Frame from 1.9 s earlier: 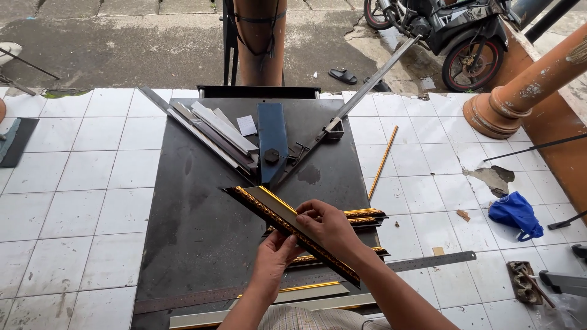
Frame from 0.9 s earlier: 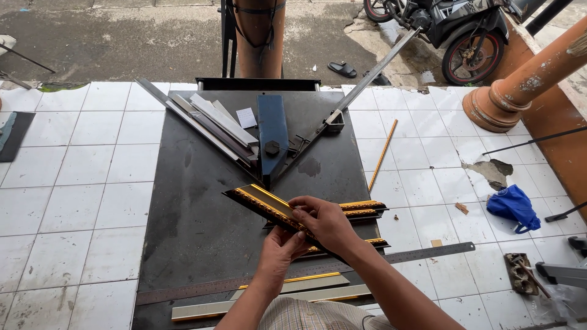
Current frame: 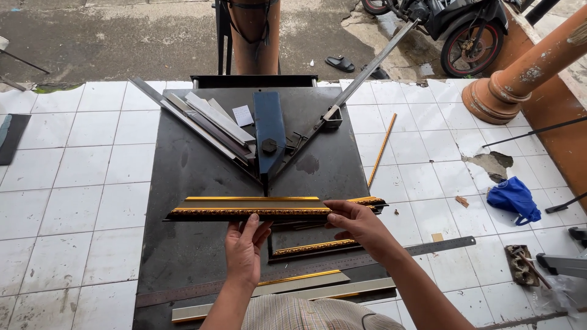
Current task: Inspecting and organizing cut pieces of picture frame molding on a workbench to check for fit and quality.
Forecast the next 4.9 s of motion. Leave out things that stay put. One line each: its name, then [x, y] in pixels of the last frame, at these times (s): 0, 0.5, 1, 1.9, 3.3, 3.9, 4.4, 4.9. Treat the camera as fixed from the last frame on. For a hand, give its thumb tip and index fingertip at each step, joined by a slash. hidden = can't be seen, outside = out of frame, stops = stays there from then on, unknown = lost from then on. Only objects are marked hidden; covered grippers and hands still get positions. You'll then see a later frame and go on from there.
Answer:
black and gold frame molding: [257, 215] [258, 214] [265, 218] [294, 242] [308, 248] [300, 265] [296, 253] [240, 267]
long grey gold-edged liner strip: [253, 203] [254, 201] [260, 203] [292, 230] hidden hidden hidden [233, 256]
black and gold frame molding: [326, 248] [326, 248] [326, 248] hidden [315, 258] [307, 275] [302, 261] hidden
black and gold frame molding: [344, 204] [344, 204] [344, 204] [344, 204] [344, 204] [330, 206] [301, 229] [247, 254]
black and gold frame molding: [316, 225] [316, 225] [316, 225] [316, 225] [316, 225] [315, 212] [282, 233] [248, 262]
left hand: [255, 218]/[249, 215] [256, 217]/[249, 210] [264, 219]/[258, 216] [293, 237]/[288, 242] [300, 235]/[298, 238] [288, 252]/[286, 255] [274, 240]/[288, 226] [237, 243]/[238, 242]
right hand: [329, 217]/[322, 204] [330, 214]/[326, 211] [337, 208]/[332, 208] [320, 255]/[324, 212] [331, 239]/[326, 235] [345, 228]/[344, 212] [302, 249]/[306, 235] [280, 258]/[276, 241]

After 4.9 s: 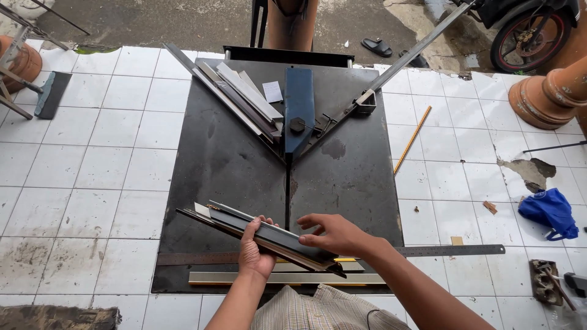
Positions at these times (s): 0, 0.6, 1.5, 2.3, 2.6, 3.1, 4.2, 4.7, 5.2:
black and gold frame molding: [259, 243] [221, 245] [230, 236] [232, 230] [243, 227] [257, 219] [260, 229] [259, 230] [262, 250]
long grey gold-edged liner strip: [252, 231] [182, 232] [198, 222] [188, 208] [197, 199] [197, 193] [234, 225] [239, 220] [248, 221]
black and gold frame molding: [271, 231] [233, 230] [249, 231] [250, 220] [261, 216] [277, 211] [279, 215] [281, 221] [255, 218]
black and gold frame molding: [266, 239] [233, 240] [246, 240] [247, 230] [258, 225] [271, 219] hidden hidden hidden
short grey gold-edged liner strip: [307, 266] [307, 266] [289, 265] [300, 214] [263, 192] [272, 183] [271, 204] [275, 202] [277, 202]
left hand: [258, 219]/[258, 219] [219, 219]/[221, 222] [239, 217]/[239, 218] [238, 208]/[241, 209] [253, 202]/[260, 202] [268, 200]/[275, 195] [255, 202]/[249, 211] [258, 217]/[243, 219] [253, 208]/[246, 210]
right hand: [300, 239]/[297, 223] [306, 246]/[303, 239] [312, 268]/[310, 257] [317, 222]/[322, 222] [284, 207]/[279, 205] [283, 208]/[287, 198] [283, 218]/[283, 204] [292, 221]/[290, 213] [291, 232]/[292, 219]

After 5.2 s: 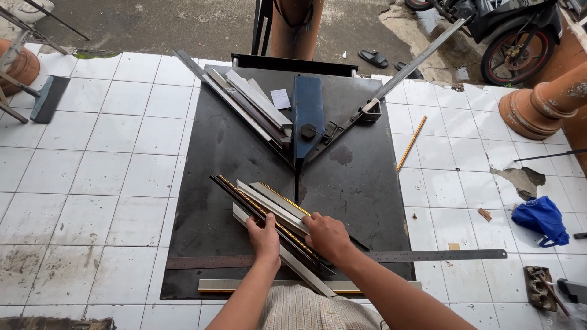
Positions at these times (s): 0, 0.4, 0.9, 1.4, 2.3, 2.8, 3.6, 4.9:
black and gold frame molding: [273, 223] [283, 205] [271, 218] [266, 231] [268, 232] [274, 240] stops
black and gold frame molding: hidden [292, 236] [280, 226] [282, 236] [288, 218] [282, 198] [288, 203] [272, 191]
short grey gold-edged liner strip: [293, 208] [293, 208] [293, 208] [291, 209] [279, 205] [287, 181] [292, 187] [274, 178]
left hand: [271, 213]/[262, 215] [282, 197]/[282, 199] [272, 214]/[272, 216] [265, 234]/[257, 232] [266, 223]/[258, 229] [290, 191]/[284, 186] [293, 194]/[280, 197] [267, 187]/[255, 192]
right hand: [307, 237]/[307, 225] [307, 220]/[300, 204] [303, 228]/[298, 227] [310, 223]/[314, 218] [301, 237]/[308, 234] [320, 200]/[310, 201] [324, 201]/[311, 200] [339, 219]/[335, 209]

